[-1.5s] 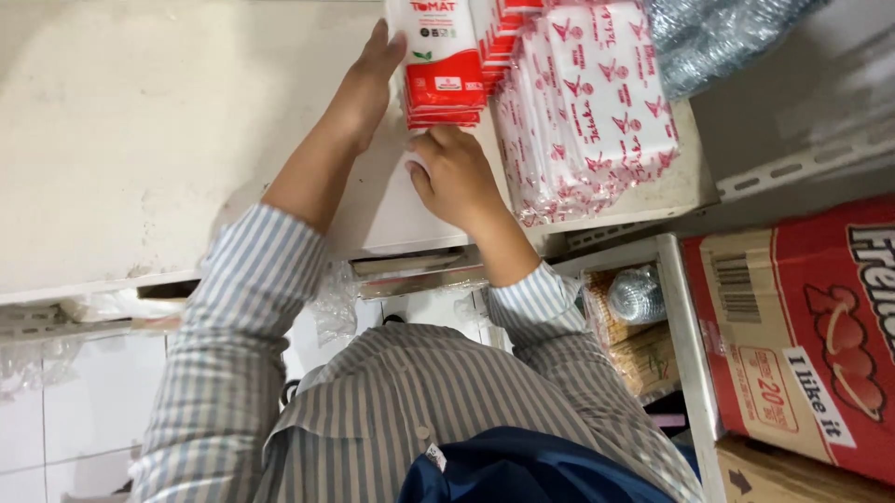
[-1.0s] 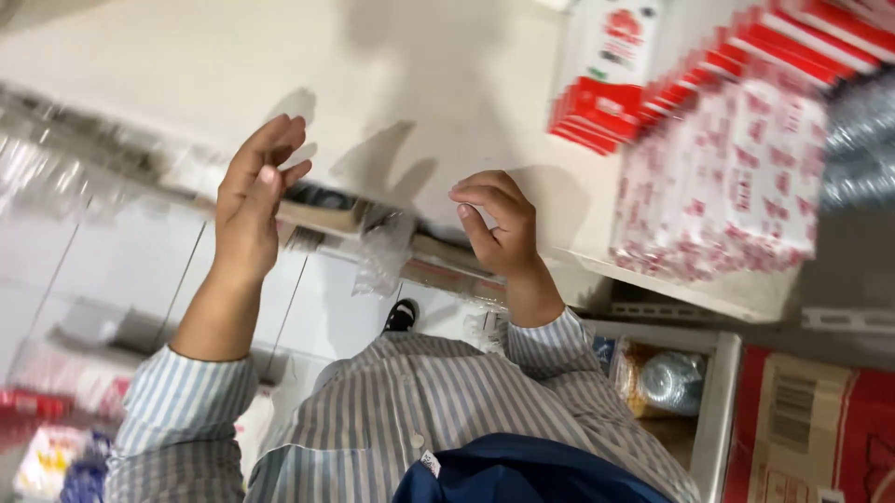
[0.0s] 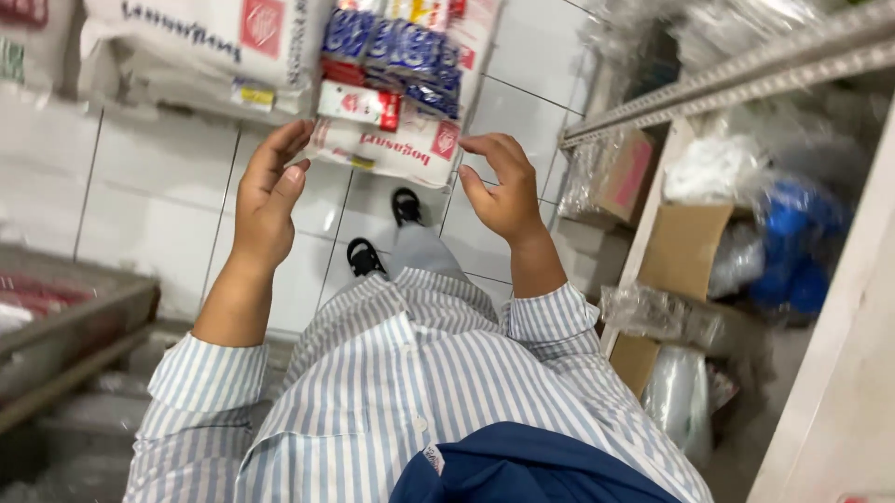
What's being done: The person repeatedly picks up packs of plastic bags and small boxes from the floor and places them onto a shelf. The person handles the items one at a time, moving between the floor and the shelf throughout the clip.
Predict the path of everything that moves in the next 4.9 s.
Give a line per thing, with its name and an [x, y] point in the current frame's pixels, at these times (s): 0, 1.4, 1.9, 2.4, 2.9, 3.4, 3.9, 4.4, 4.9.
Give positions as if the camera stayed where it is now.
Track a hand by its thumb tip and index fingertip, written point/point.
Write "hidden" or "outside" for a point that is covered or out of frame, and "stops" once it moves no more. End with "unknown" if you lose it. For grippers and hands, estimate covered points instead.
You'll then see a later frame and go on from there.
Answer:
red and white Tomat plastic bag pack: [359, 105] [356, 97] [332, 96] [296, 78] [573, 259] [776, 358] outside outside outside
left hand: [300, 170]/[297, 124] [306, 96]/[303, 84] [302, 129]/[289, 114] [260, 65]/[336, 73] [546, 219]/[568, 250] [741, 297]/[733, 330] [830, 456]/[857, 440] [862, 463]/outside [881, 452]/[862, 466]
right hand: [465, 170]/[465, 144] [371, 129]/[366, 106] [362, 141]/[346, 112] [301, 217]/[310, 157] [548, 266]/[607, 238] [687, 336]/[743, 317] [843, 454]/[833, 409] [817, 457]/[834, 406] [833, 452]/[886, 493]

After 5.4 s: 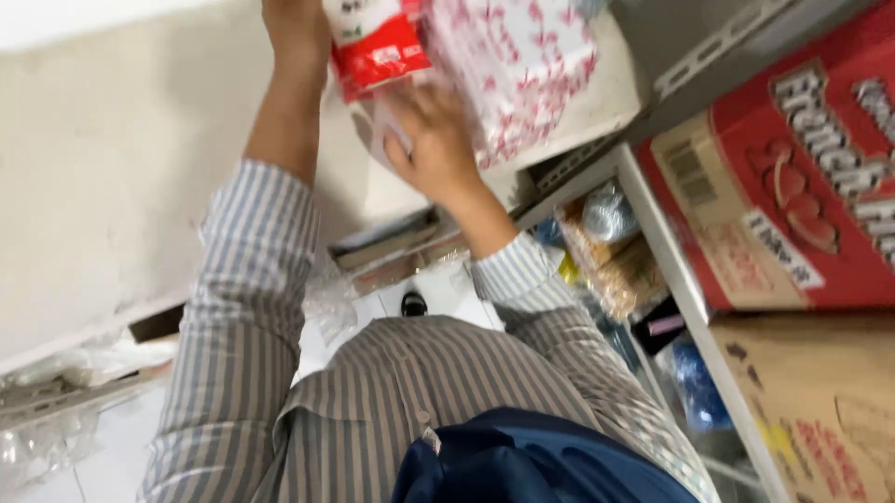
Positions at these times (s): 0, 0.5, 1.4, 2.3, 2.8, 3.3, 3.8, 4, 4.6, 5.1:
red and white Tomat plastic bag pack: [372, 21] outside [299, 148] stops
right hand: [390, 138]/[381, 100] [363, 110]/[357, 74] [288, 443]/[313, 446] outside outside outside outside outside outside outside

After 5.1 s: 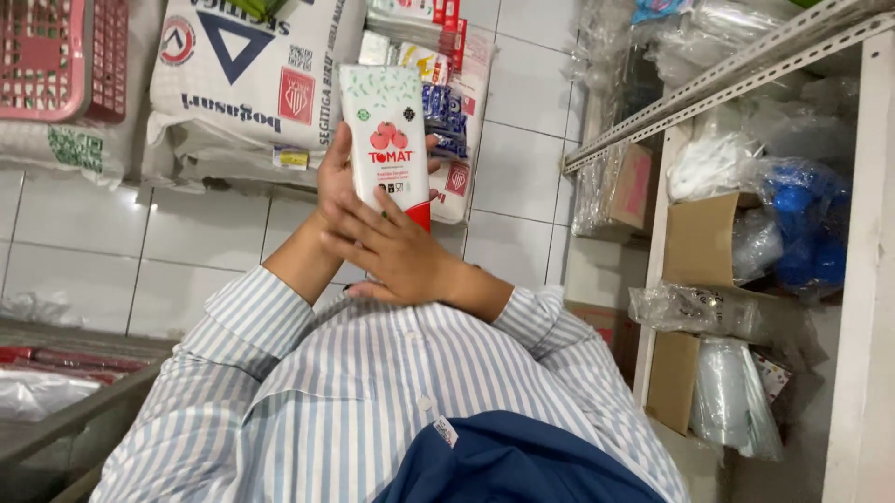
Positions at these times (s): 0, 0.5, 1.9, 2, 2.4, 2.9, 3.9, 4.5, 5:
red and white Tomat plastic bag pack: [387, 147] [664, 174] outside outside outside outside outside outside outside
left hand: [340, 125]/[410, 118] [668, 277]/[689, 222] outside outside outside outside outside [846, 239]/[849, 216] [463, 137]/[461, 110]
right hand: [346, 283]/[326, 220] [705, 199]/[658, 143] outside [834, 275]/outside [848, 367]/[858, 378] outside outside [826, 316]/[850, 293] [578, 189]/[578, 160]

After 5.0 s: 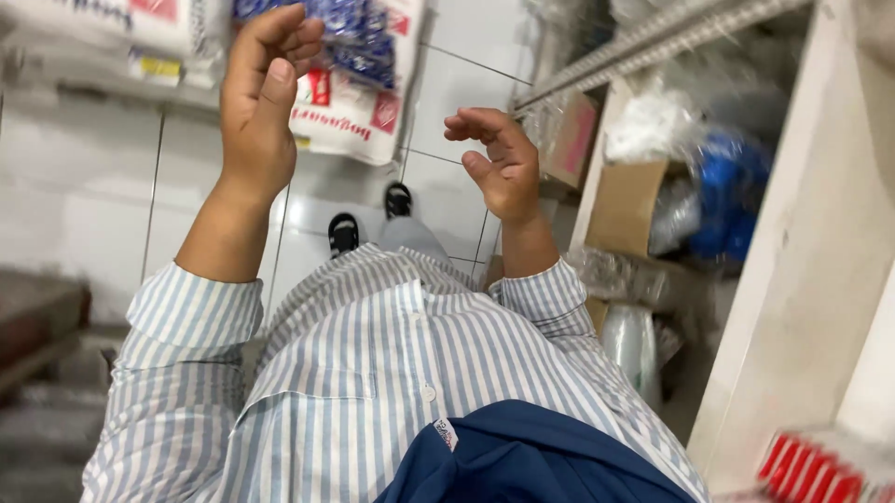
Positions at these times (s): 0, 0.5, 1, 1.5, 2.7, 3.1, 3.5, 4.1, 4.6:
red and white Tomat plastic bag pack: [308, 87] [308, 87] [288, 88] [293, 98] [268, 153] [494, 180] [661, 162] [826, 244] [825, 280]
left hand: [285, 66]/[293, 23] [193, 105]/[176, 84] [238, 137]/[226, 129] [252, 135]/[244, 129] [172, 128]/[290, 95] [482, 137]/[534, 140] [675, 124]/[708, 145] [725, 329]/[794, 311] [738, 328]/[810, 337]
right hand: [464, 153]/[464, 115] [322, 119]/[313, 104] [316, 119]/[301, 93] [313, 128]/[298, 79] [319, 300]/[283, 262] [517, 181]/[576, 105] [626, 221]/[694, 178] [738, 326]/[795, 294] [798, 310]/[797, 265]

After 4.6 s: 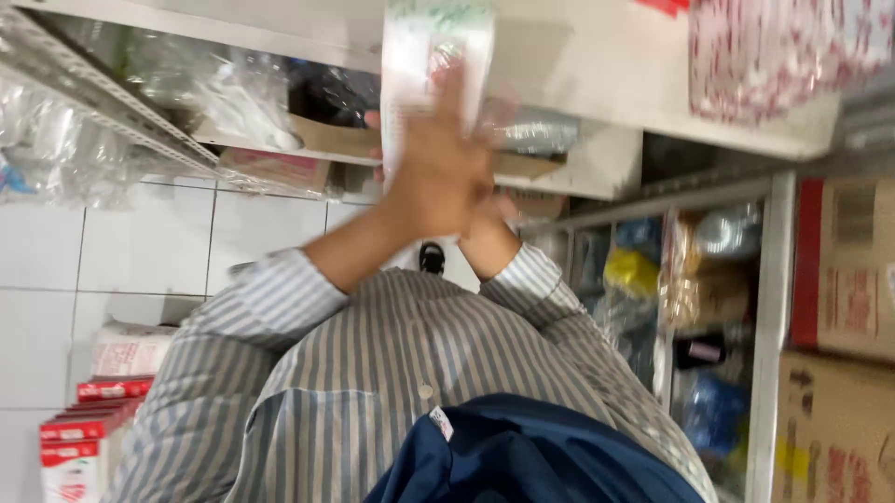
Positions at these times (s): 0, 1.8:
red and white Tomat plastic bag pack: [435, 84] outside
left hand: [498, 181]/[508, 93] outside
right hand: [477, 141]/[416, 109] [668, 22]/outside

